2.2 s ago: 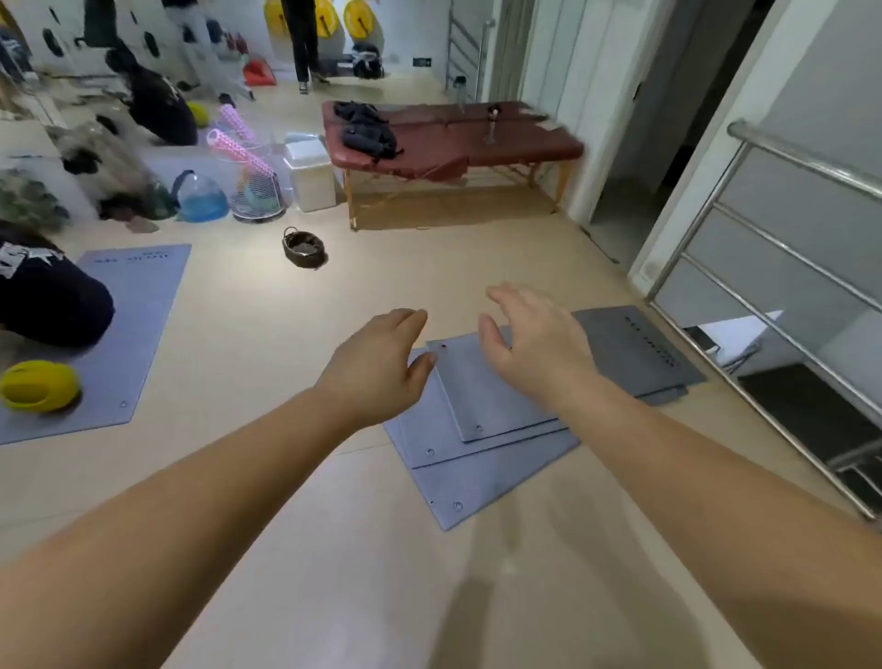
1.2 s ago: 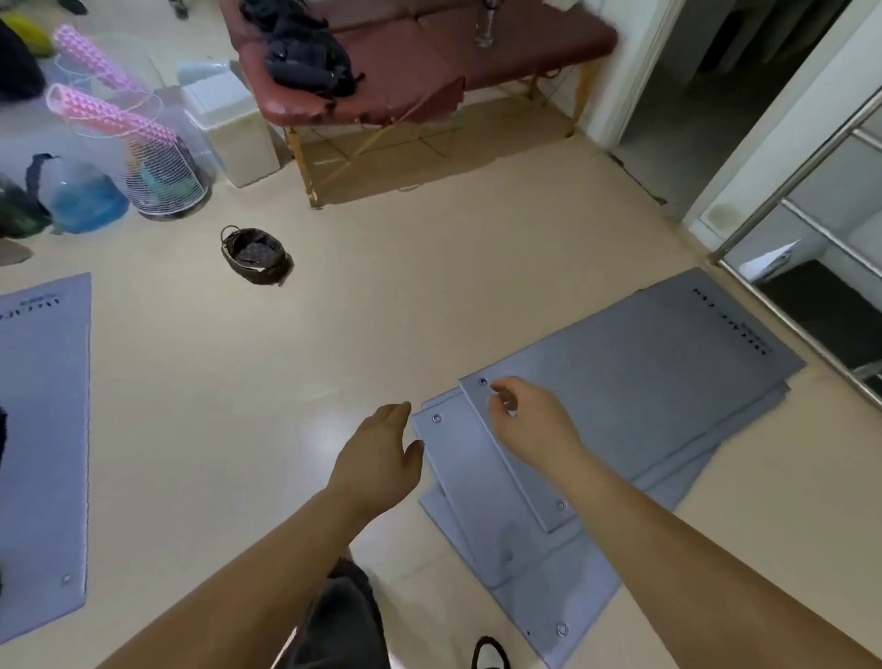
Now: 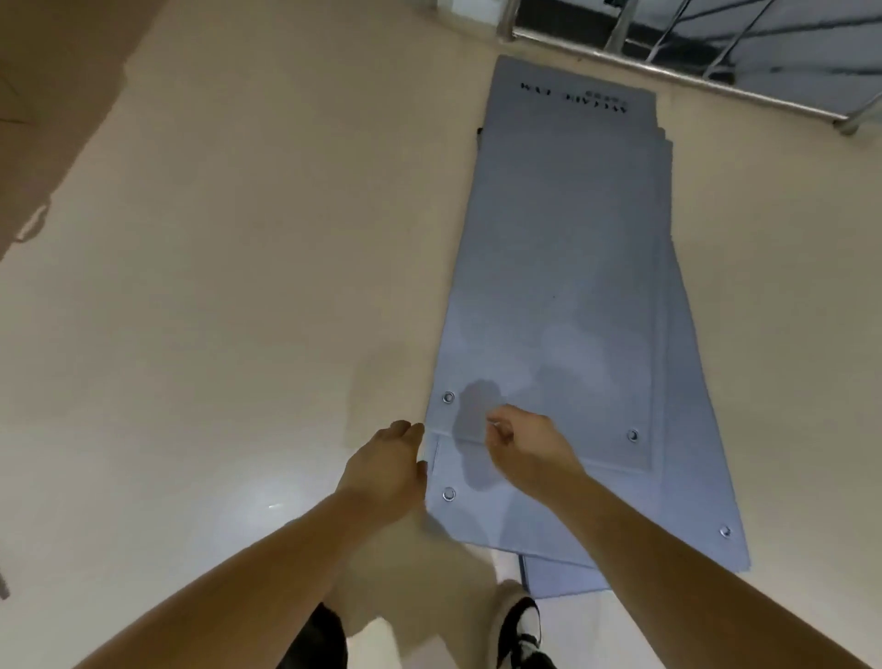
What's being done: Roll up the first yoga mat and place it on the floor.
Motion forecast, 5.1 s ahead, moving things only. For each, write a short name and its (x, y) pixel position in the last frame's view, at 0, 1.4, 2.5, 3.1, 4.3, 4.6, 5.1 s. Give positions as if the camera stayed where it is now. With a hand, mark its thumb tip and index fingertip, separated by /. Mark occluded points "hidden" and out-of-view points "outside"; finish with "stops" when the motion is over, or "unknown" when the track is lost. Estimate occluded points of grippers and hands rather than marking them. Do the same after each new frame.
gray yoga mat with black underside: (562, 248) (551, 262) (535, 292) (534, 297) (516, 343) (512, 347) (510, 353)
left hand: (416, 459)/(415, 432) (448, 392)/(447, 392) (464, 393)/(462, 384) (447, 455)/(476, 403) (436, 430)/(458, 389) (445, 461)/(471, 401) (447, 435)/(474, 387)
right hand: (493, 429)/(486, 433) (522, 435)/(528, 431) (490, 432)/(522, 406) (491, 458)/(510, 411) (509, 452)/(512, 418) (509, 405)/(524, 392) (499, 451)/(510, 392)

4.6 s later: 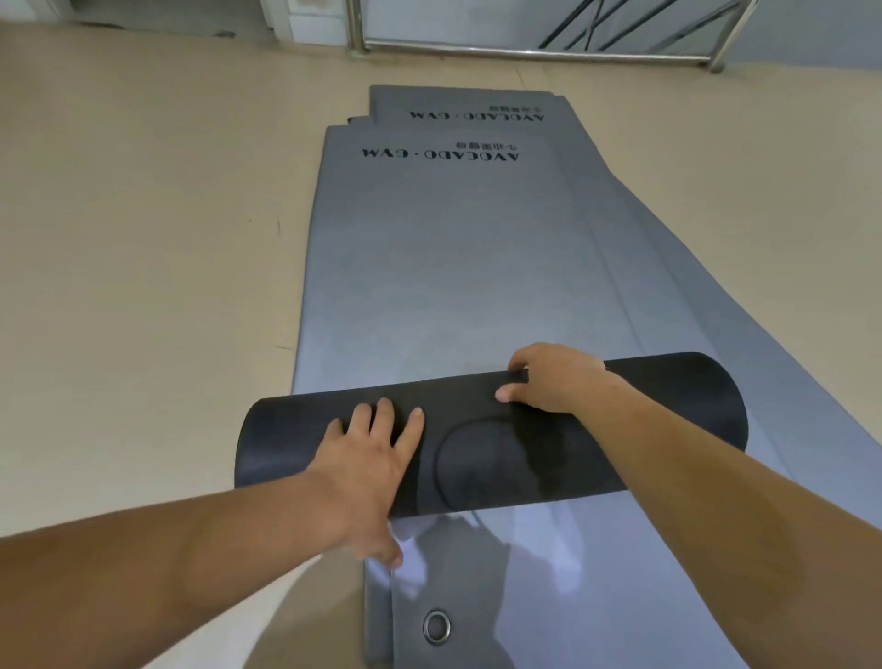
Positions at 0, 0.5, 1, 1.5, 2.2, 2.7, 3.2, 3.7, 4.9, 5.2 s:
gray yoga mat with black underside: (475, 359) (475, 370) (463, 432) (459, 406) (459, 374) (473, 461) (451, 477) (455, 430) (413, 388) (410, 372)
left hand: (404, 550)/(420, 404) (393, 490)/(421, 382) (370, 485)/(410, 435) (403, 384)/(399, 338) (394, 441)/(405, 327) (396, 508)/(419, 444) (390, 500)/(408, 410) (408, 505)/(401, 376) (399, 448)/(371, 330) (395, 459)/(378, 341)
right hand: (494, 393)/(512, 369) (506, 488)/(489, 372) (526, 504)/(482, 383) (465, 420)/(469, 348) (479, 455)/(478, 336) (536, 502)/(480, 374) (504, 540)/(471, 402) (443, 411)/(454, 335) (435, 474)/(415, 352) (416, 428)/(396, 315)

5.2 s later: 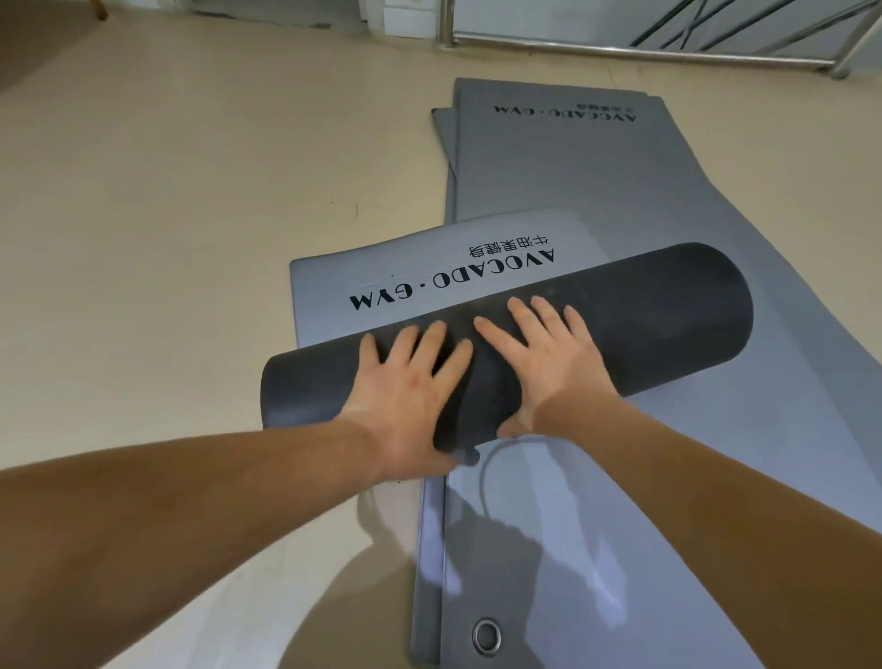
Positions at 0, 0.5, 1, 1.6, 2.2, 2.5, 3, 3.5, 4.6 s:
gray yoga mat with black underside: (489, 366) (478, 338) (491, 418) (441, 378) (463, 361) (445, 367) (427, 367) (413, 370) outside
left hand: (466, 454)/(460, 329) (439, 412)/(439, 292) (437, 484)/(442, 403) (401, 476)/(381, 340) (414, 443)/(386, 344) (407, 429)/(372, 384) (365, 487)/(354, 443) (341, 480)/(343, 439) outside
right hand: (489, 425)/(480, 305) (485, 410)/(482, 294) (513, 469)/(452, 354) (427, 340)/(449, 332) (443, 358)/(533, 348) (462, 360)/(493, 320) (404, 456)/(496, 375) (390, 472)/(482, 389) outside

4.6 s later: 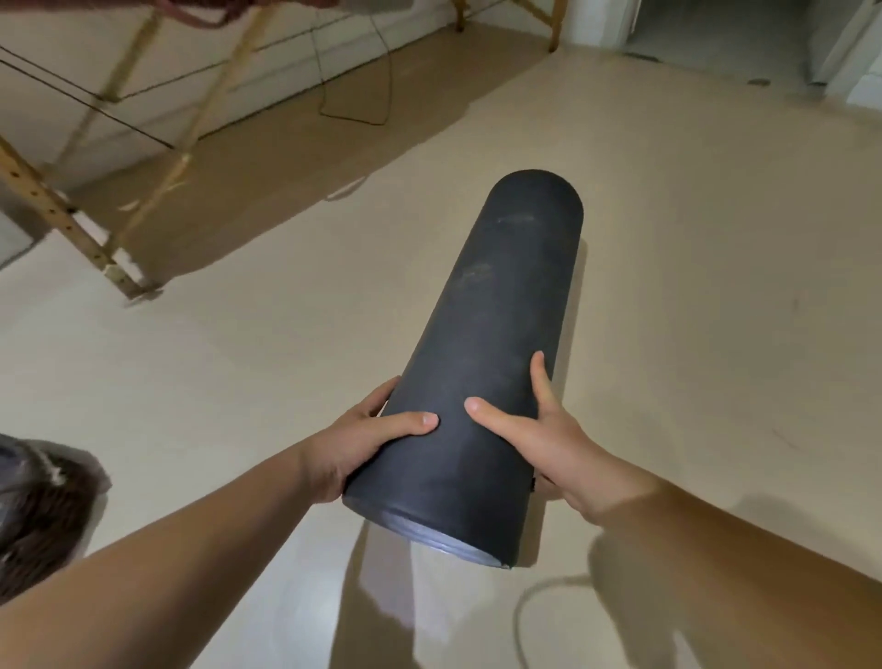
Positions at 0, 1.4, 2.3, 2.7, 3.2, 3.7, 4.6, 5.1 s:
gray yoga mat with black underside: (489, 345) (386, 313) (393, 305) (400, 306) (396, 294) (362, 300) (379, 316) (374, 309)
left hand: (439, 423)/(432, 384) (393, 451)/(350, 343) (345, 428)/(332, 319) (369, 388)/(341, 320) (345, 404)/(319, 314) (304, 377)/(307, 338) (370, 441)/(337, 347) (352, 424)/(321, 344)
right hand: (466, 399)/(539, 346) (398, 397)/(420, 370) (379, 374)/(389, 341) (402, 369)/(403, 348) (369, 350)/(423, 319) (322, 363)/(370, 314) (372, 389)/(380, 347) (351, 380)/(356, 345)

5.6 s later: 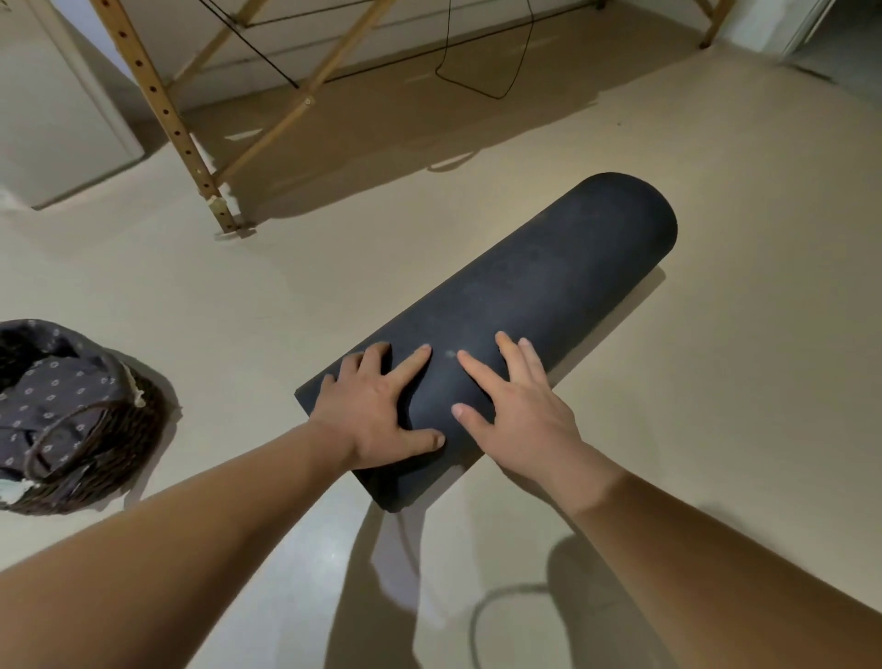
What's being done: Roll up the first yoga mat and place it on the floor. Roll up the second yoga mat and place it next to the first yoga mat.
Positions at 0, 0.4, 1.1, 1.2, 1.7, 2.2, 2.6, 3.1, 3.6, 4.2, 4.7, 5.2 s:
left hand: (445, 432)/(424, 340) (458, 399)/(447, 335) (488, 403)/(482, 368) (544, 445)/(542, 408) outside outside outside outside outside outside outside outside
right hand: (459, 401)/(464, 346) (490, 392)/(493, 354) (539, 411)/(537, 390) (585, 441)/(582, 422) outside outside outside unknown

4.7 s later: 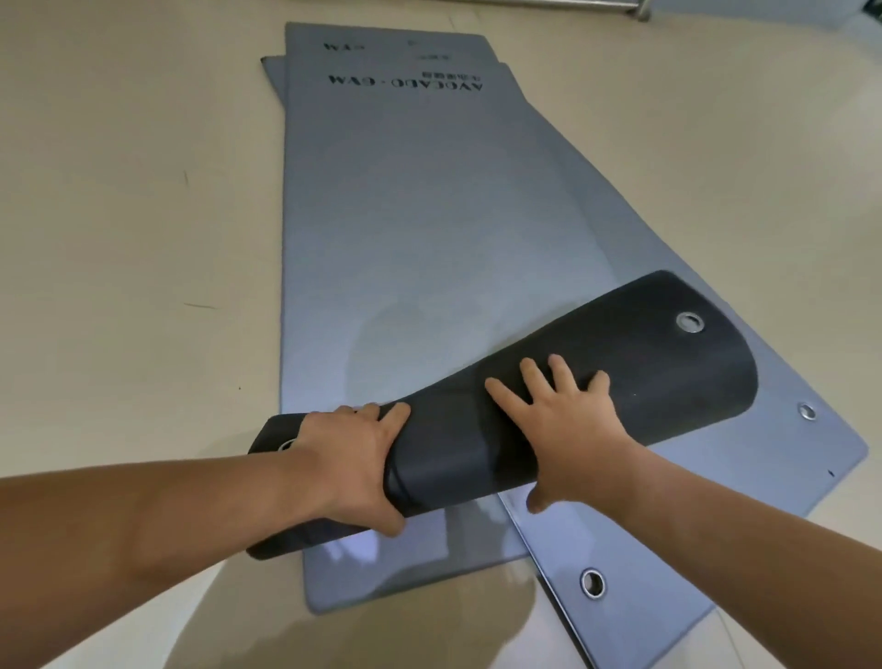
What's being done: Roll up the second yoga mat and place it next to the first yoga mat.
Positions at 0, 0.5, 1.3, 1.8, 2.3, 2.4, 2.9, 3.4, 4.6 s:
gray yoga mat with black underside: (441, 269) (448, 302) (441, 329) (448, 344) (446, 428) (445, 421) (460, 397) (456, 375) (447, 384)
left hand: (406, 525)/(408, 419) (385, 518)/(407, 459) (382, 562)/(396, 411) (351, 499)/(388, 388) (360, 493)/(402, 394) (365, 467)/(387, 357) (375, 486)/(387, 352) (374, 431)/(382, 358) (349, 474)/(367, 349)
right hand: (526, 506)/(495, 378) (548, 495)/(507, 426) (470, 384)/(481, 351) (458, 480)/(424, 358) (484, 490)/(442, 413) (480, 461)/(442, 377) (453, 362)/(459, 337) (469, 443)/(454, 333) (422, 444)/(425, 342)

